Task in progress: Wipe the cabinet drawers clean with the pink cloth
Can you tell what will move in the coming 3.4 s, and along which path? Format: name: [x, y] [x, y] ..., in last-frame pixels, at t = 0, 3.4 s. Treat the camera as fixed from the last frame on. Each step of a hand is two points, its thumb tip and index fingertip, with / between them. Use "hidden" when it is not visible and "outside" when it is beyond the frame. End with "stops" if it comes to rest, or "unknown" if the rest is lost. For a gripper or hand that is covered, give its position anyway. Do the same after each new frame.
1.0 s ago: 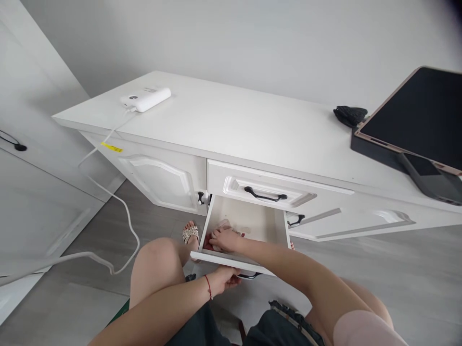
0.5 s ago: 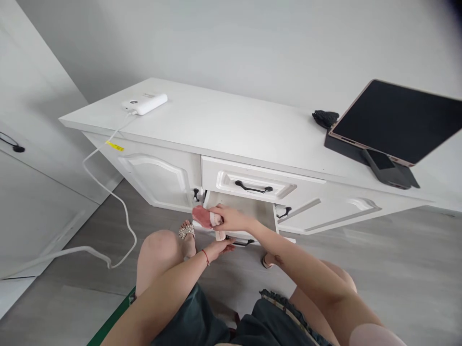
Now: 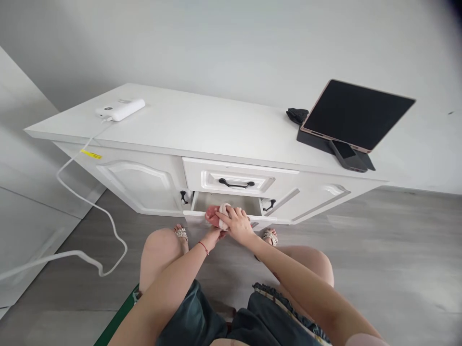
pink cloth: [217, 215] [231, 216]
right hand: [226, 223]/[216, 211] [227, 216]/[229, 213]

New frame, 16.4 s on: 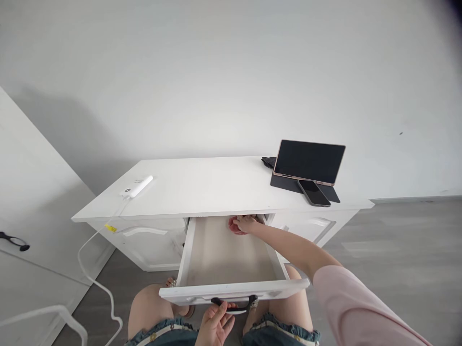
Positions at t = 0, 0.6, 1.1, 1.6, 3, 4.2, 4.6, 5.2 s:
pink cloth: [236, 226] [242, 239] [251, 257] [269, 299] [255, 294] [201, 299] [202, 284] [284, 276]
white drawer with black handle: [234, 290] [235, 295] [239, 306] [234, 307] [231, 300] [231, 300] [231, 300] [242, 285]
left hand: [224, 300]/[221, 308] [226, 302]/[223, 307] [226, 301]/[224, 306] [225, 303]/[221, 310] [229, 307]/[228, 308] [192, 321]/[191, 317] [211, 308]/[209, 302] [228, 283]/[227, 284]

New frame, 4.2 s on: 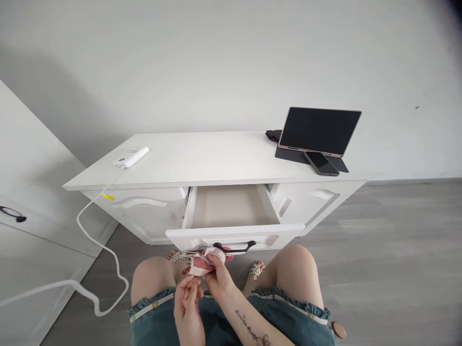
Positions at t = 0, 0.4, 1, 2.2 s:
pink cloth: [202, 261] [203, 246] [288, 237] [294, 253]
white drawer with black handle: [234, 236] [234, 236] [250, 230] [239, 196]
left hand: [194, 280]/[193, 277] [212, 269]/[210, 265] [230, 247]/[228, 248] [229, 207]/[227, 209]

